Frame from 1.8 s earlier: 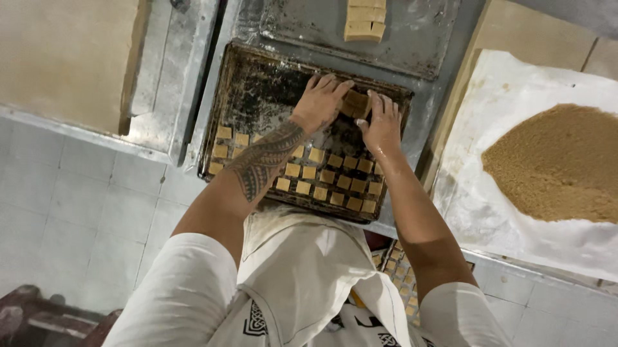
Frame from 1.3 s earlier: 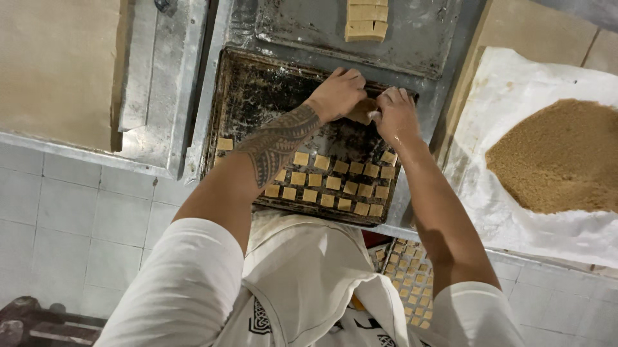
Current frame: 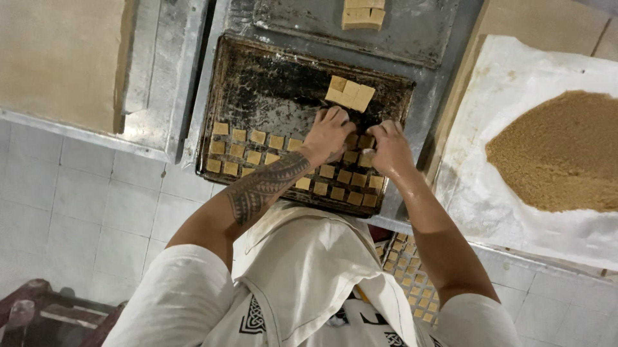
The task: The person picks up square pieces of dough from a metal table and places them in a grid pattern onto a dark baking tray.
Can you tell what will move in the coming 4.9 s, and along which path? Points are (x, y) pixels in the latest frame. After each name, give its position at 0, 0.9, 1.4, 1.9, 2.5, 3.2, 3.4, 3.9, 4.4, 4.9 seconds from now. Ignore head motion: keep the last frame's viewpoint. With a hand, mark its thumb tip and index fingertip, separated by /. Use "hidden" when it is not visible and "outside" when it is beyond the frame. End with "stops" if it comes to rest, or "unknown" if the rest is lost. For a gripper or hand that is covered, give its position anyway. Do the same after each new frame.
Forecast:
block of cut dough squares: (350, 93) (358, 98) (349, 95) (349, 95) (353, 96) (347, 95) (347, 95) (347, 95) (347, 95) (361, 99)
square dough piece: hidden hidden hidden hidden hidden (355, 115) (313, 128) (294, 127) stops
square dough piece: hidden hidden hidden hidden hidden (276, 114) (280, 120) (284, 124) hidden hidden
left hand: (344, 144)/(351, 126) (341, 97)/(347, 92) (314, 124)/(323, 119) (305, 138)/(314, 121) (329, 96)/(333, 93) (282, 115)/(279, 116) (280, 128)/(276, 127) (269, 128)/(279, 115) (295, 109)/(300, 97) (347, 89)/(352, 83)
right hand: (364, 151)/(371, 130) (365, 105)/(368, 98) (337, 140)/(342, 135) (330, 144)/(334, 123) (370, 89)/(373, 80) (350, 114)/(355, 109) (312, 128)/(315, 123) (292, 134)/(298, 115) (364, 121)/(371, 112) (372, 101)/(378, 84)

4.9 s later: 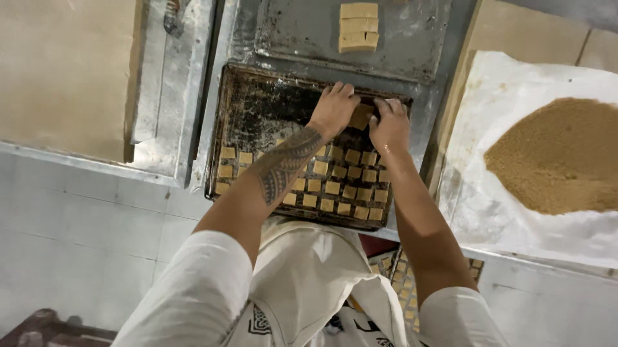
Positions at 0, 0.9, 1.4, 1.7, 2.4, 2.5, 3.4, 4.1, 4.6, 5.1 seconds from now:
block of cut dough squares: (362, 116) (348, 115) (348, 115) (348, 115) (348, 115) (348, 115) (356, 116) (340, 107) (328, 113) (328, 113)
square dough piece: hidden hidden hidden hidden hidden hidden hidden (279, 111) (206, 135) (228, 136)
square dough piece: hidden hidden hidden hidden hidden hidden hidden (339, 91) (334, 87) (248, 119)
left hand: (348, 107)/(352, 101) (241, 143)/(234, 141) (241, 139)/(246, 128) (241, 138)/(245, 126) (262, 150)/(268, 130) (274, 143)/(276, 127) (333, 114)/(343, 109) (269, 107)/(270, 105) (199, 131)/(203, 133) (225, 144)/(228, 136)
right hand: (373, 117)/(378, 101) (361, 136)/(363, 128) (264, 139)/(265, 130) (257, 151)/(264, 132) (379, 153)/(385, 144) (370, 147)/(379, 137) (363, 125)/(363, 121) (336, 119)/(341, 110) (337, 86)/(338, 83) (252, 119)/(257, 115)

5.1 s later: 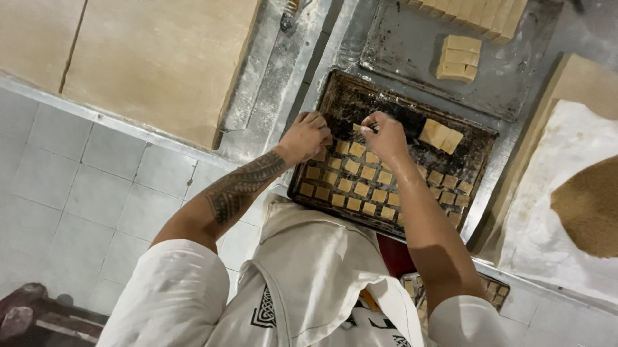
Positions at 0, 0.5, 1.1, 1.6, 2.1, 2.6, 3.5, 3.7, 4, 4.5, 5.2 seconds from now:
square dough piece: (358, 128) (329, 121) hidden hidden hidden hidden hidden hidden hidden hidden hidden
square dough piece: hidden hidden hidden hidden hidden (370, 124) (332, 125) (346, 120) (346, 124) (346, 131) (346, 130)
square dough piece: hidden hidden hidden hidden hidden hidden hidden hidden (370, 125) (363, 135) (362, 137)
left hand: (322, 147)/(325, 140) (314, 143)/(312, 129) (336, 139)/(337, 126) (423, 134)/(431, 127) (434, 130)/(428, 128) (377, 124)/(369, 124) (333, 121)/(330, 123) (349, 121)/(342, 119) (342, 137)/(348, 126) (340, 136)/(344, 117) (335, 127)/(345, 110)
right hand: (363, 130)/(366, 126) (331, 128)/(333, 118) (366, 131)/(373, 118) (445, 148)/(449, 145) (441, 146)/(445, 137) (432, 134)/(440, 121) (436, 132)/(440, 128) (429, 130)/(431, 131) (374, 130)/(376, 127) (361, 141)/(369, 126) (433, 149)/(436, 141)

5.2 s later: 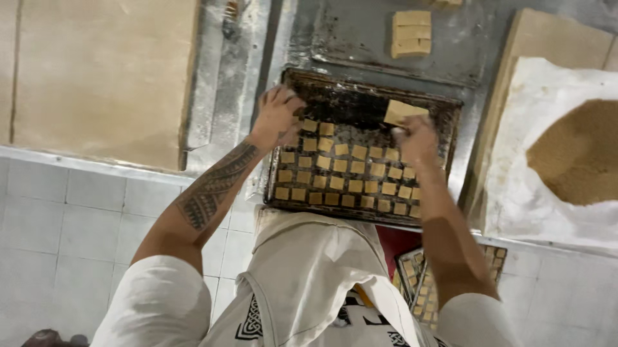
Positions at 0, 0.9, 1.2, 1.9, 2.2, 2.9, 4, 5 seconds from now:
block of cut dough squares: (406, 114) (408, 119) (407, 116) (407, 116) (402, 116) (402, 116) (422, 115) (422, 115)
left hand: (296, 125)/(303, 106) (390, 124)/(395, 110) (351, 127)/(345, 118) (321, 132)/(325, 121) (340, 132)/(343, 116) (384, 118)/(391, 110) (378, 125)/(366, 132) (362, 107)/(360, 101)
right hand: (398, 131)/(400, 122) (419, 127)/(418, 121) (406, 126)/(405, 122) (349, 141)/(350, 127) (405, 123)/(406, 116) (412, 124)/(412, 119) (399, 132)/(403, 130) (392, 119)/(398, 106)

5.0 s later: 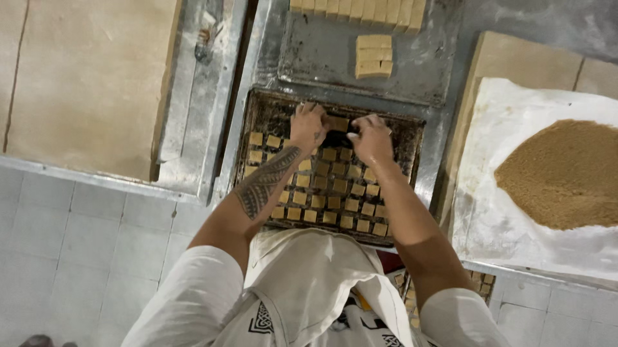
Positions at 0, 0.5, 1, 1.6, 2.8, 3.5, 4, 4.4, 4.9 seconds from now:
block of cut dough squares: (377, 130) (377, 130) (377, 130) (377, 130) (398, 145) (406, 135) stops
left hand: (325, 122)/(322, 116) (318, 136)/(326, 124) (350, 149)/(354, 145) (351, 156)/(361, 144) (378, 144)/(375, 132) (398, 141)/(400, 133) (366, 162)/(362, 165) (393, 165)/(387, 157) (391, 140)/(387, 124)
right hand: (351, 134)/(357, 121) (345, 126)/(348, 119) (388, 155)/(396, 149) (379, 164)/(386, 149) (409, 144)/(412, 142) (423, 135)/(418, 135) (396, 162)/(398, 159) (400, 160)/(402, 149) (410, 132)/(420, 123)

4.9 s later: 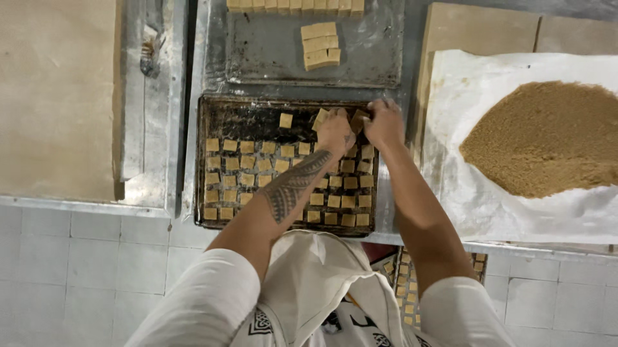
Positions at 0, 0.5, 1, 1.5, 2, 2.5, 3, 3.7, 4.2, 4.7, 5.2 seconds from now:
left hand: (349, 128)/(343, 113) (354, 123)/(350, 123) (354, 110)/(342, 115) (369, 109)/(364, 114) (315, 93)/(315, 90) (312, 127)/(306, 120) (312, 126)/(308, 122) (317, 122)/(315, 113) (315, 118)/(312, 109) (322, 127)/(328, 106) (318, 133)/(326, 121)
right hand: (364, 119)/(373, 108) (376, 122)/(386, 115) (372, 137)/(379, 134) (386, 140)/(393, 131) (366, 121)/(373, 108) (331, 116)/(329, 108) (331, 120)/(330, 113) (355, 127)/(360, 125) (336, 119)/(331, 111) (351, 109)/(346, 106) (348, 140)/(349, 116)

